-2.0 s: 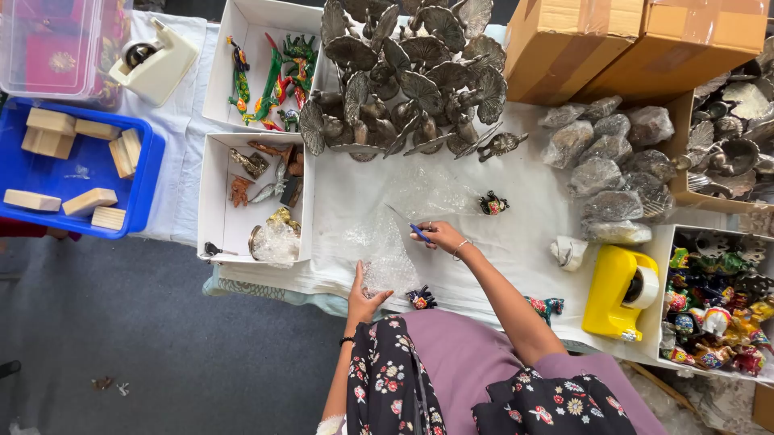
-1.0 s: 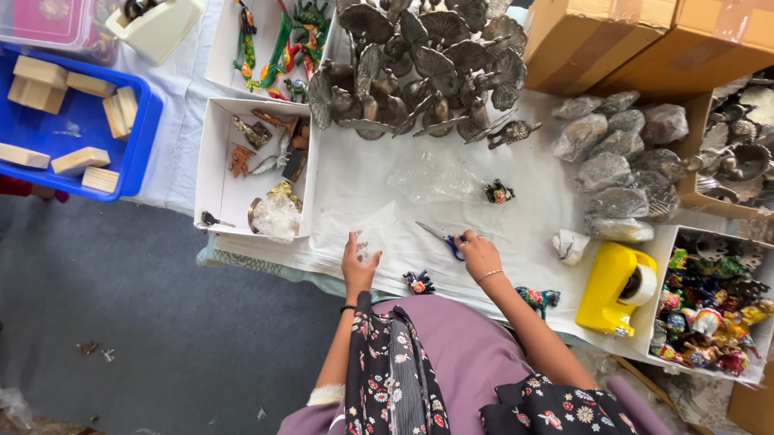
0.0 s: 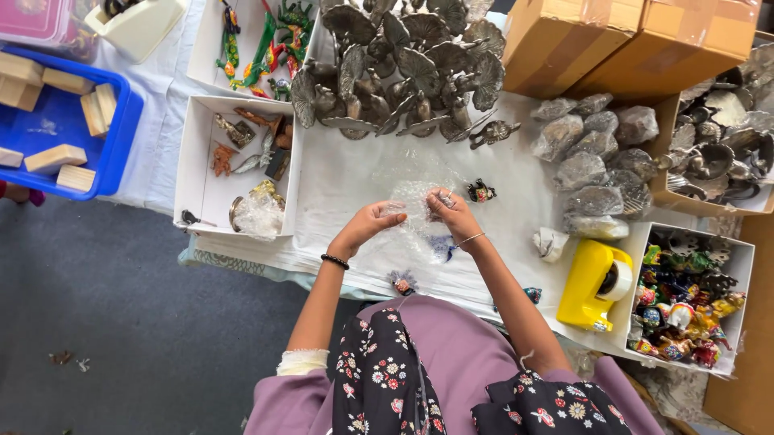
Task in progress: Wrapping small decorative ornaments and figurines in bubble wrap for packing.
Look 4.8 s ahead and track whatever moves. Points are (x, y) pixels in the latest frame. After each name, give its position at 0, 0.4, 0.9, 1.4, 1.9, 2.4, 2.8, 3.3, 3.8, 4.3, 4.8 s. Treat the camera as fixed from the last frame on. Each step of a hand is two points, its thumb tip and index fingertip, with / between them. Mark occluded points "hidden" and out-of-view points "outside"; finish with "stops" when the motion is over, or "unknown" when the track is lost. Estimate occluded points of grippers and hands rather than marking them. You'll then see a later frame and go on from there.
bubble wrap offcut: (414, 215) (429, 206) (415, 199) (413, 203) (412, 194) (417, 190) (413, 192) (419, 202) (394, 201) (401, 202) (360, 205)
left hand: (404, 216)/(405, 207) (421, 213)/(421, 212) (427, 214)/(424, 212) (431, 218)/(429, 217) (419, 217)/(424, 210) (425, 217)/(430, 212) (425, 216)/(431, 213) (424, 221)/(430, 217) (402, 218)/(406, 215) (413, 221)/(417, 216) (361, 219)/(361, 216)
right hand: (430, 198)/(425, 203) (442, 225)/(436, 217) (433, 226)/(436, 218) (441, 223)/(443, 220) (452, 215)/(447, 212) (437, 216)/(438, 210) (437, 216)/(437, 213) (445, 214)/(443, 212) (451, 209)/(447, 204) (425, 220)/(428, 217) (530, 217)/(526, 219)

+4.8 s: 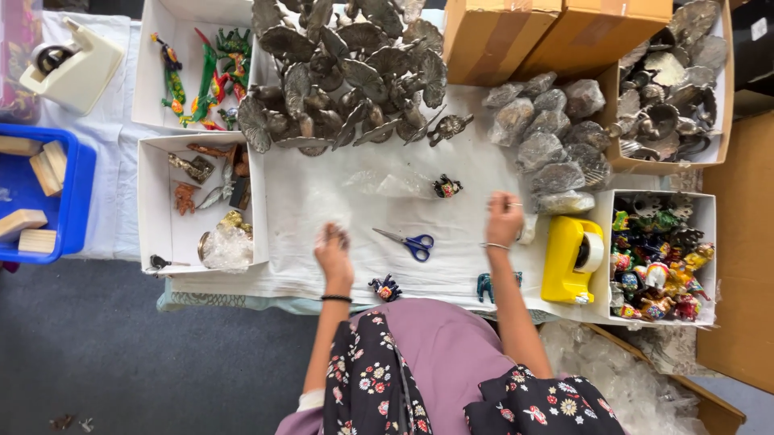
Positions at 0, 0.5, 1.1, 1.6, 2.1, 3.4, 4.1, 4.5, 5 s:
bubble wrap offcut: (329, 211) (272, 249) (284, 251) (171, 200) (231, 208) (207, 201) stops
clear bubble wrap sheet: (393, 179) (393, 179) (393, 179) (393, 179) (393, 179) (391, 193) (417, 187) (419, 169) (413, 175)
small black painted elephant figurine: (446, 186) (446, 186) (446, 186) (446, 186) (446, 186) hidden (436, 199) (433, 179) (424, 198)
left hand: (333, 225)/(333, 222) (295, 246)/(295, 243) (301, 257)/(293, 246) (182, 240)/(158, 221) (246, 227)/(247, 225) (393, 217)/(375, 188) (418, 217)/(422, 217) (405, 232)/(406, 218) (415, 235)/(408, 221)
right hand: (496, 193)/(494, 195) (693, 348)/(688, 352) (770, 278)/outside unknown

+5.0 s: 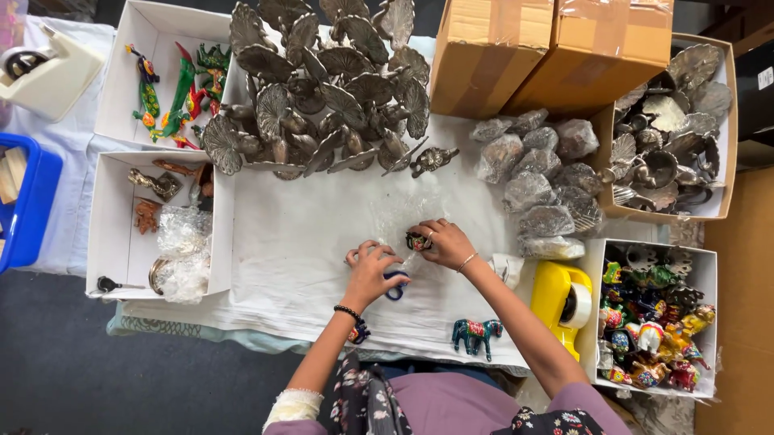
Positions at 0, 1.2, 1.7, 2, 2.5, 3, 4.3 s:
clear bubble wrap sheet: (405, 221) (404, 225) (412, 227) (420, 227) (413, 234) (419, 238) (447, 233)
small black painted elephant figurine: (418, 240) (422, 239) (428, 240) (424, 240) (414, 237) (427, 241) (446, 233)
left hand: (405, 280)/(399, 265) (383, 233)/(373, 233) (430, 249)/(424, 226) (431, 251)/(418, 227) (421, 252)/(408, 232) (400, 258)/(404, 256) (431, 245)/(433, 234)
right hand: (423, 252)/(413, 228) (429, 225)/(439, 205) (426, 211)/(417, 199) (424, 217)/(418, 198) (432, 253)/(428, 244) (437, 256)/(423, 252) (586, 358)/(601, 340)

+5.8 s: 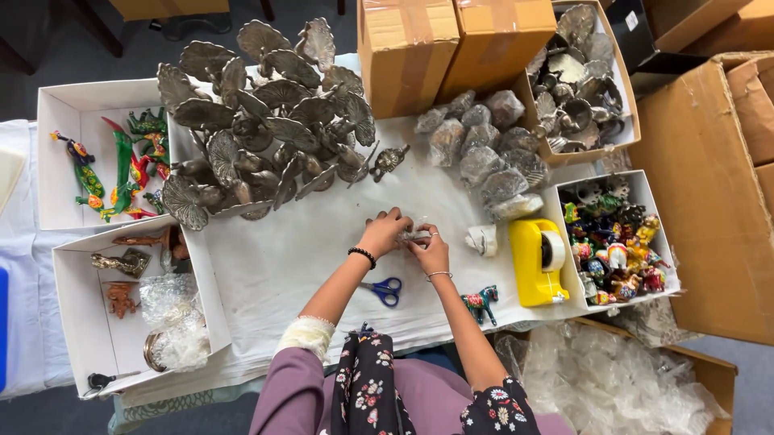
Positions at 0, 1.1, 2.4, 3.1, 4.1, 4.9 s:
clear bubble wrap sheet: (415, 233) (405, 229) (395, 226) (398, 224) (394, 223) (397, 229)
small black painted elephant figurine: (415, 236) (405, 230) (395, 225) (397, 227) (394, 225) (399, 231)
left hand: (398, 245)/(406, 227) (401, 247)/(382, 221) (388, 241)/(387, 230) (394, 246)/(397, 243) (397, 251)/(395, 245) (406, 240)/(404, 226)
right hand: (406, 242)/(418, 228) (400, 230)/(423, 218) (401, 248)/(399, 237) (402, 252)/(401, 237) (559, 307)/(566, 291) (551, 293)/(565, 280)

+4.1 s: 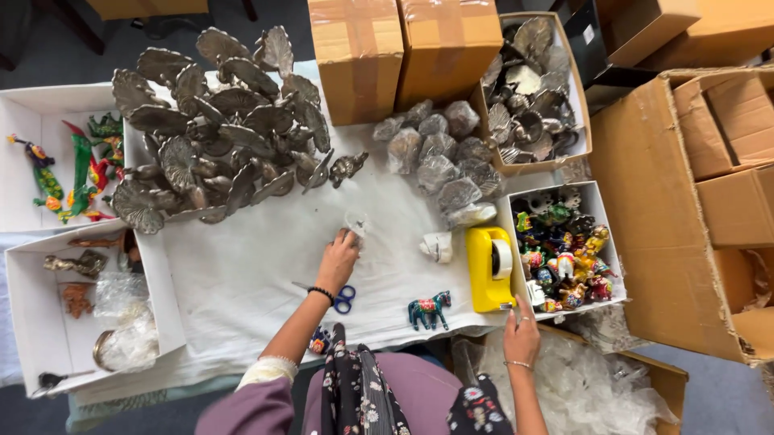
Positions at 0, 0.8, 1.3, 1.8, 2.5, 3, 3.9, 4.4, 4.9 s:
left hand: (357, 255)/(355, 250) (365, 245)/(363, 231) (362, 242)/(359, 228) (364, 243)/(358, 226) (364, 247)/(358, 226) (362, 246)/(356, 225) (353, 244)/(353, 225) (347, 236)/(350, 217) (337, 239)/(322, 228)
right hand: (514, 310)/(521, 294) (507, 296)/(521, 283) (505, 309)/(518, 305) (504, 309)/(515, 313) (507, 308)/(518, 310) (511, 311)/(516, 312) (375, 251)/(374, 234) (350, 235)/(355, 203) (356, 244)/(350, 207)

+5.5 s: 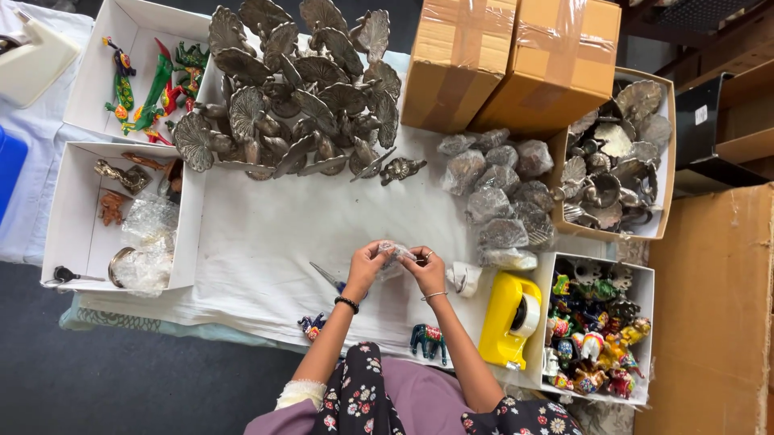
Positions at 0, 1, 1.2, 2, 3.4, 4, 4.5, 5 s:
clear bubble wrap sheet: (394, 255) (394, 268) (398, 272) (418, 286) (390, 272) (369, 258) (375, 233) (370, 241)
small black painted elephant figurine: (394, 255) (394, 268) (398, 272) (418, 286) (390, 273) (369, 258) (376, 235) (371, 242)
left hand: (391, 251)/(394, 244) (397, 276)/(398, 258) (399, 281)/(405, 272) (422, 299)/(428, 292) (385, 286)/(400, 264) (364, 244)/(389, 249) (363, 229)/(383, 227) (366, 235)/(388, 240)
right hand: (399, 259)/(404, 254) (404, 276)/(401, 272) (417, 290)/(405, 282) (532, 371)/(553, 358) (397, 277)/(414, 277) (398, 286)/(400, 276) (397, 285)/(401, 275) (404, 288)/(404, 275)

